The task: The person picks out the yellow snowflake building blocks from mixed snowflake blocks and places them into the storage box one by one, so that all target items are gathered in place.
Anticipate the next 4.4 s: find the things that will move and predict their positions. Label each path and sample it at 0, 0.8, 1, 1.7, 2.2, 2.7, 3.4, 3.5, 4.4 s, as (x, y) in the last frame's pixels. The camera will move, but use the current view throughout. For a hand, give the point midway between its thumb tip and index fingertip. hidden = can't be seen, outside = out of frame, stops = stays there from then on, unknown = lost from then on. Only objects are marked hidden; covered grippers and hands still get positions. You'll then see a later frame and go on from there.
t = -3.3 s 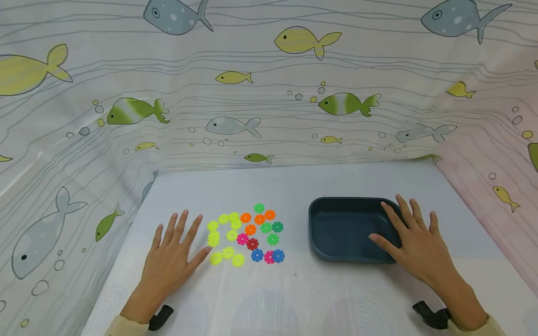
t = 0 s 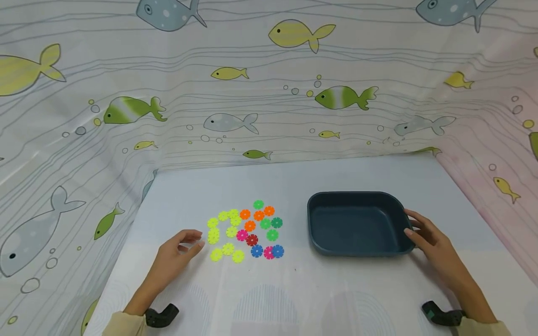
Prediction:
left hand: (196, 240) (200, 243) (200, 243) (200, 243) (200, 244) (203, 245) (210, 248) (212, 250) (210, 258)

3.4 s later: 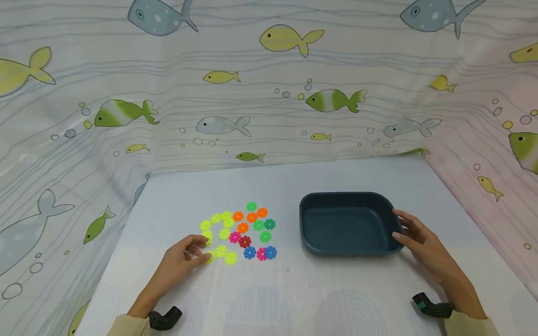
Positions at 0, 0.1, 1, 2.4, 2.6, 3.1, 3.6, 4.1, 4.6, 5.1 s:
yellow snowflake block: (209, 258) (209, 258) (208, 258) (215, 247) (218, 244) (227, 239) (234, 239) (243, 236) (256, 231) (270, 229)
left hand: (203, 250) (205, 251) (203, 259) (212, 249) (214, 246) (223, 241) (229, 240) (237, 239) (252, 234) (266, 232)

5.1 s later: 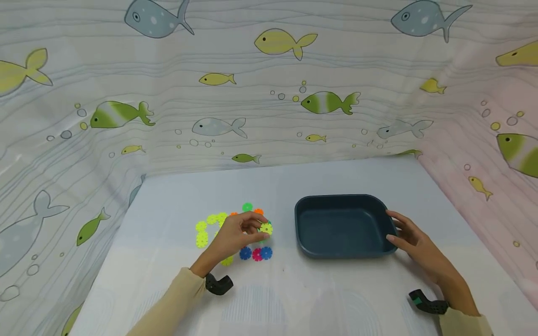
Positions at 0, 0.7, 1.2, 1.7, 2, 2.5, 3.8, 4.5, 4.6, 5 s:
yellow snowflake block: (266, 229) (286, 225) (306, 219) (326, 217) (336, 218) (351, 215) (370, 227) (364, 229) stops
left hand: (263, 232) (282, 227) (304, 221) (324, 220) (334, 220) (351, 217) (368, 225) (362, 225) (361, 224) (359, 220)

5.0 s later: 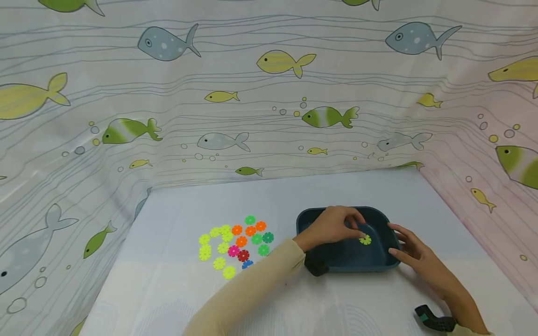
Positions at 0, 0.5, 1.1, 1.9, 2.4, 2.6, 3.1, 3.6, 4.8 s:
left hand: (361, 231) (341, 232) (310, 236) (265, 247) (241, 257) (235, 262) (225, 274) stops

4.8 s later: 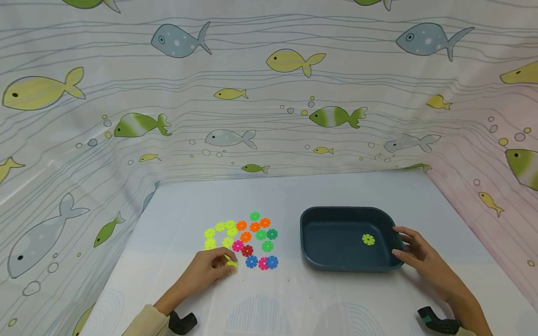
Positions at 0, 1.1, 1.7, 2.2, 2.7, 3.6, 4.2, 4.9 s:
yellow snowflake block: (231, 262) (238, 263) (250, 257) (256, 248) (261, 245) (271, 245) (281, 239) (292, 233)
left hand: (230, 268) (235, 267) (247, 260) (252, 251) (258, 248) (269, 248) (279, 241) (289, 236)

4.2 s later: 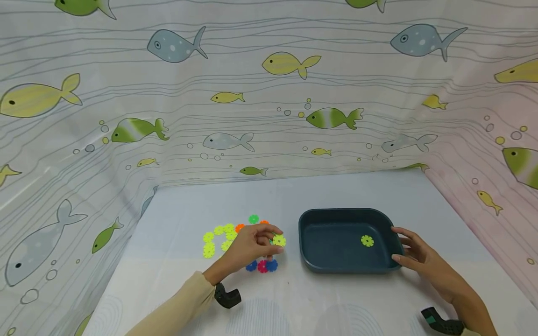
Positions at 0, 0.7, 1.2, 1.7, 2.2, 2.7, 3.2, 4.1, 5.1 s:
yellow snowflake block: (279, 241) (290, 235) (303, 231) (319, 229) (334, 229) (345, 230) (351, 229) (360, 230) (352, 238)
left hand: (277, 244) (288, 238) (301, 235) (317, 233) (333, 233) (343, 233) (351, 233) (360, 233) (354, 232)

